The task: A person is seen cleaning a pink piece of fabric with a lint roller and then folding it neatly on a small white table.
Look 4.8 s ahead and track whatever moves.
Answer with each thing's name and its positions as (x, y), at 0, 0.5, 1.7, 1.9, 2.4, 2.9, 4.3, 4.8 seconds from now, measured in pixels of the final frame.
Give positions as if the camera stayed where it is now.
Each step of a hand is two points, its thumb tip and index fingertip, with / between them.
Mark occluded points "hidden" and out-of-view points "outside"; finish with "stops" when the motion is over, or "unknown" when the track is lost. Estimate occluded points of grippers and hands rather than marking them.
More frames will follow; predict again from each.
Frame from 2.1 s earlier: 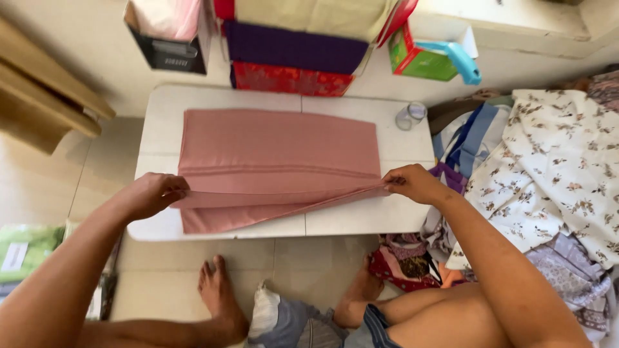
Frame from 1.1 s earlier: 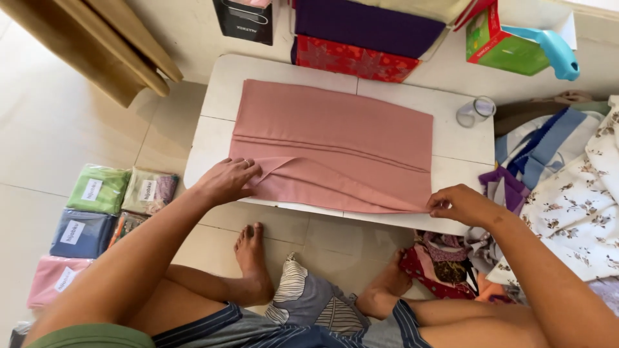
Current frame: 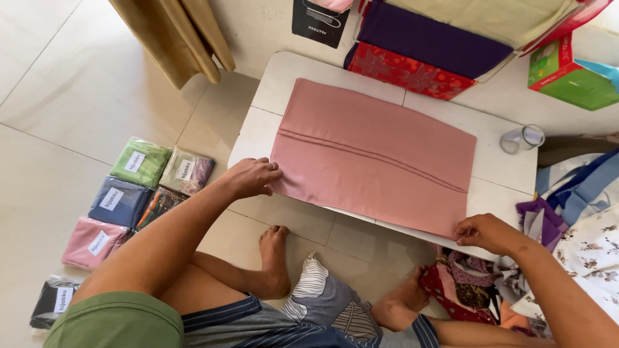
pink fabric: (373, 159) (375, 158) (366, 132) (365, 133) (373, 132) (367, 137) (359, 164) (366, 155)
left hand: (268, 192)/(273, 175) (269, 183)/(270, 179) (285, 90)/(280, 93) (285, 96)/(280, 95) (314, 129)/(313, 111) (307, 141)/(309, 105) (295, 136)/(299, 126) (280, 155)/(280, 157)
right hand: (461, 244)/(460, 240) (467, 235)/(465, 231) (476, 146)/(470, 141) (471, 147)/(466, 144) (446, 145)/(452, 126) (421, 171)/(440, 140) (444, 178)/(443, 175) (458, 207)/(453, 206)

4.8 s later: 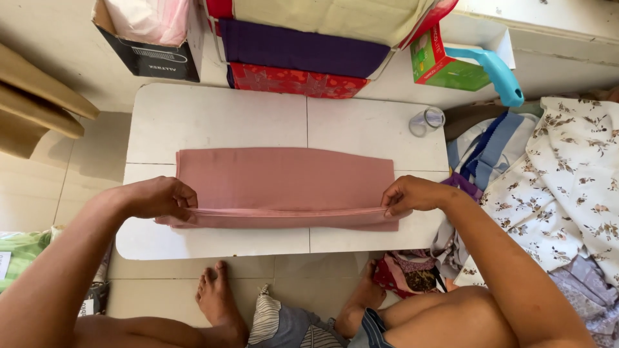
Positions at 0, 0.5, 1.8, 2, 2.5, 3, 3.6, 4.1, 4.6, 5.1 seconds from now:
pink fabric: (286, 188) (283, 191) (286, 200) (285, 200) (284, 201) (287, 198) (287, 191) (284, 196) (284, 195) (284, 171)
left hand: (187, 218)/(190, 219) (190, 228)/(194, 225) (210, 207)/(215, 197) (208, 200)/(211, 194) (202, 182)/(205, 179) (198, 148)/(201, 142) (194, 143)/(199, 140) (167, 154)/(173, 153) (168, 168)/(170, 163) (172, 100)/(176, 95)
right hand: (390, 214)/(386, 214) (387, 227)/(380, 224) (373, 216)/(371, 210) (373, 210)/(371, 210) (379, 191)/(375, 193) (382, 172)/(379, 165) (389, 150)/(385, 141) (383, 181)/(380, 177) (399, 169)/(394, 164) (393, 107)/(390, 102)

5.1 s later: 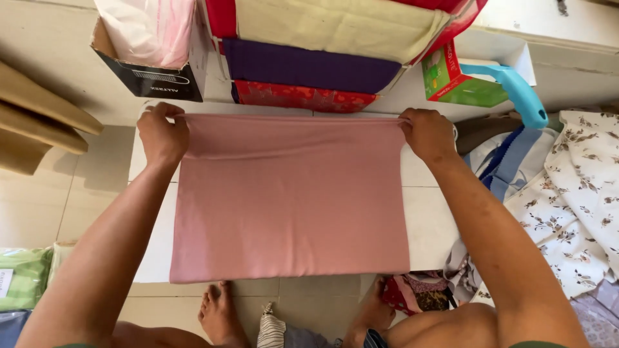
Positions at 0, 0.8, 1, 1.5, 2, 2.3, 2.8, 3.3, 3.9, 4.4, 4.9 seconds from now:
pink fabric: (291, 195) (291, 210) (291, 212) (291, 214) (291, 218) (289, 215) (289, 215) (306, 215) (309, 229) (300, 236) (293, 208)
left hand: (176, 120)/(180, 115) (172, 173)/(175, 170) (173, 195)/(176, 193) (172, 198)/(177, 193) (196, 196)/(191, 180) (224, 199)/(222, 162) (138, 262)/(130, 262) (202, 277)/(203, 278) (167, 255)/(163, 235) (166, 270)/(181, 232) (163, 223)/(171, 207)
right hand: (406, 125)/(403, 120) (405, 175)/(402, 171) (404, 189)/(402, 186) (400, 205)/(396, 205) (377, 199)/(382, 176) (356, 198)/(363, 160) (404, 283)/(432, 279) (398, 286)/(399, 280) (426, 277)/(437, 257) (430, 296)/(422, 270) (416, 208)/(412, 201)

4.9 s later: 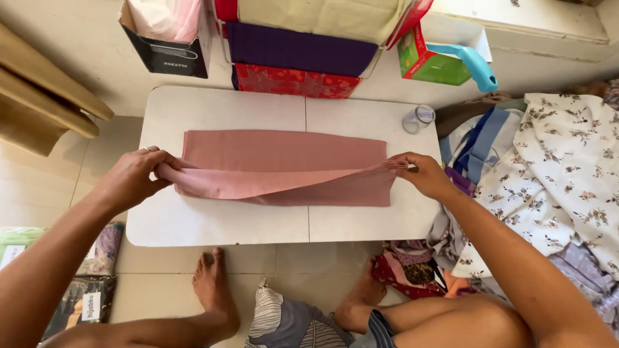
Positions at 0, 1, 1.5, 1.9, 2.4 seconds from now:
left hand: (167, 182)/(174, 167) (179, 134)/(179, 150) (188, 132)/(180, 153) (214, 146)/(203, 131) (236, 182)/(239, 148)
right hand: (395, 172)/(391, 167) (380, 146)/(378, 151) (384, 144)/(383, 148) (360, 146)/(369, 121) (342, 187)/(342, 144)

